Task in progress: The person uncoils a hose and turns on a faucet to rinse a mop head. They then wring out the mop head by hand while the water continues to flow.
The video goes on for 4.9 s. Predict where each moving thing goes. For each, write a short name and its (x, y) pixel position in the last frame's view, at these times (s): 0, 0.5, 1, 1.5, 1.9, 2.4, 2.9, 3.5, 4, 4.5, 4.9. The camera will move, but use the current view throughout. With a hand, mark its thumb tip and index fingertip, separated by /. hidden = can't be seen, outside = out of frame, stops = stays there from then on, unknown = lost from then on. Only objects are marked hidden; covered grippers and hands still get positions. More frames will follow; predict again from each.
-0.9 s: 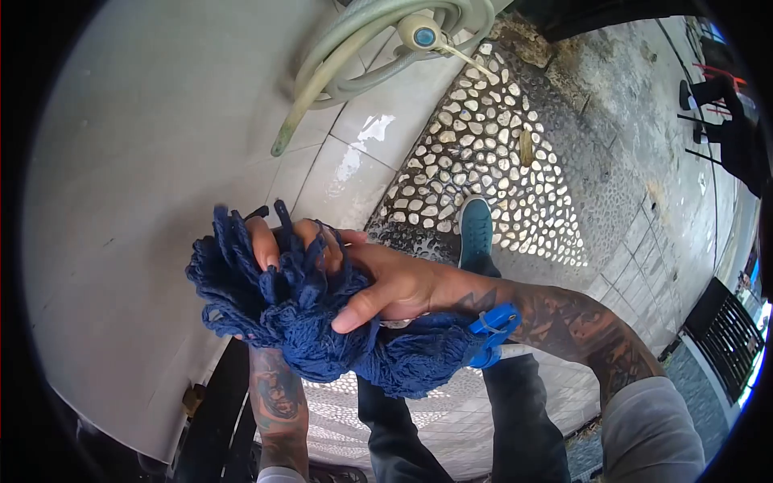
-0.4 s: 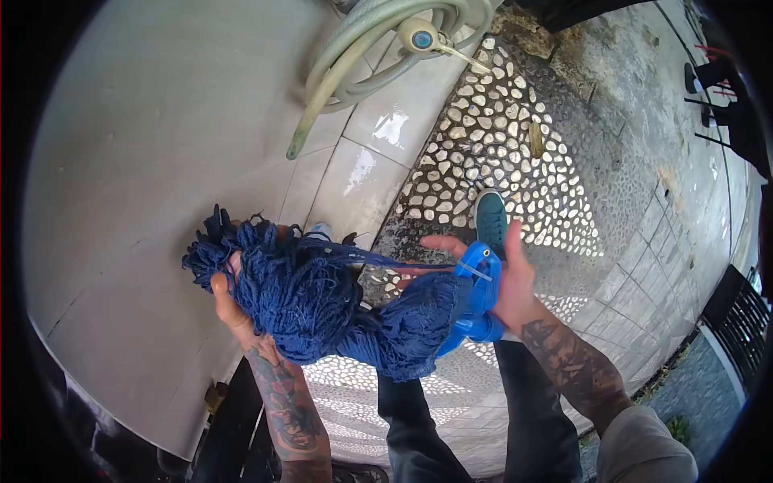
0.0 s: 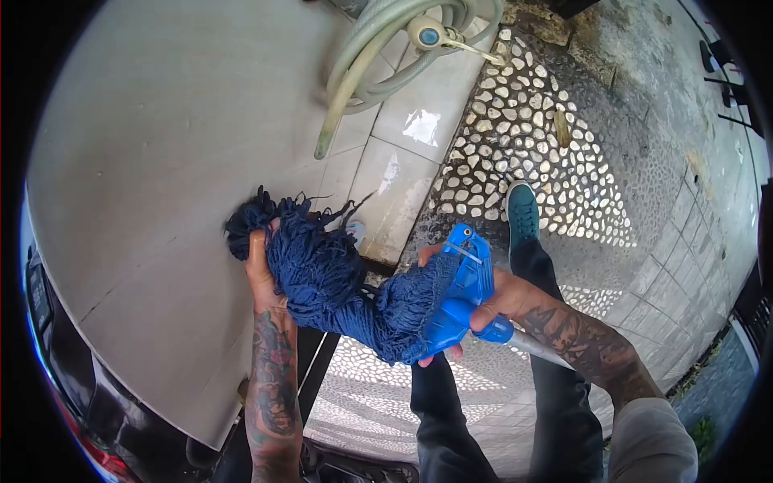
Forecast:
blue string mop with metal handle: (356, 302) (314, 275) (340, 245) (365, 334) (344, 294) (403, 253) (367, 238) (396, 293) (338, 266) (347, 263) (351, 271)
left hand: (246, 224)/(285, 207) (289, 215)/(292, 206) (286, 200)/(291, 188) (306, 327)/(307, 299) (315, 266)/(313, 244) (352, 201)/(351, 203) (313, 186)/(353, 188) (348, 191)/(370, 175) (315, 190)/(317, 213) (346, 199)/(342, 222) (355, 193)/(344, 210)
right hand: (488, 337)/(413, 268) (392, 335)/(356, 290) (411, 320)/(379, 261) (412, 334)/(346, 255) (361, 366)/(353, 331) (335, 264)/(343, 235) (350, 275)/(348, 255) (424, 248)/(354, 278) (308, 290)/(355, 243) (310, 279)/(357, 244) (308, 283)/(358, 239)

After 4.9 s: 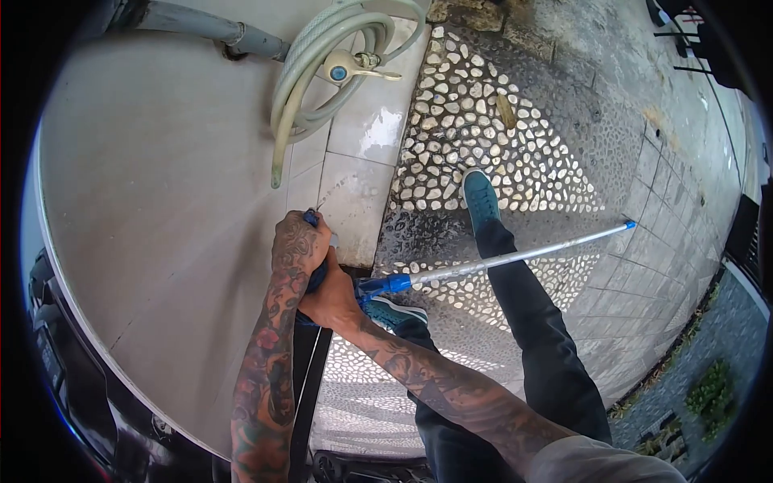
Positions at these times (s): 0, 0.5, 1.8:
blue string mop with metal handle: (319, 278) (320, 263) (305, 265)
left hand: (311, 211)/(306, 227) (256, 224)/(318, 228) (282, 256)/(275, 256)
right hand: (284, 294)/(321, 249) (310, 288)/(313, 262) (317, 296)/(324, 272)

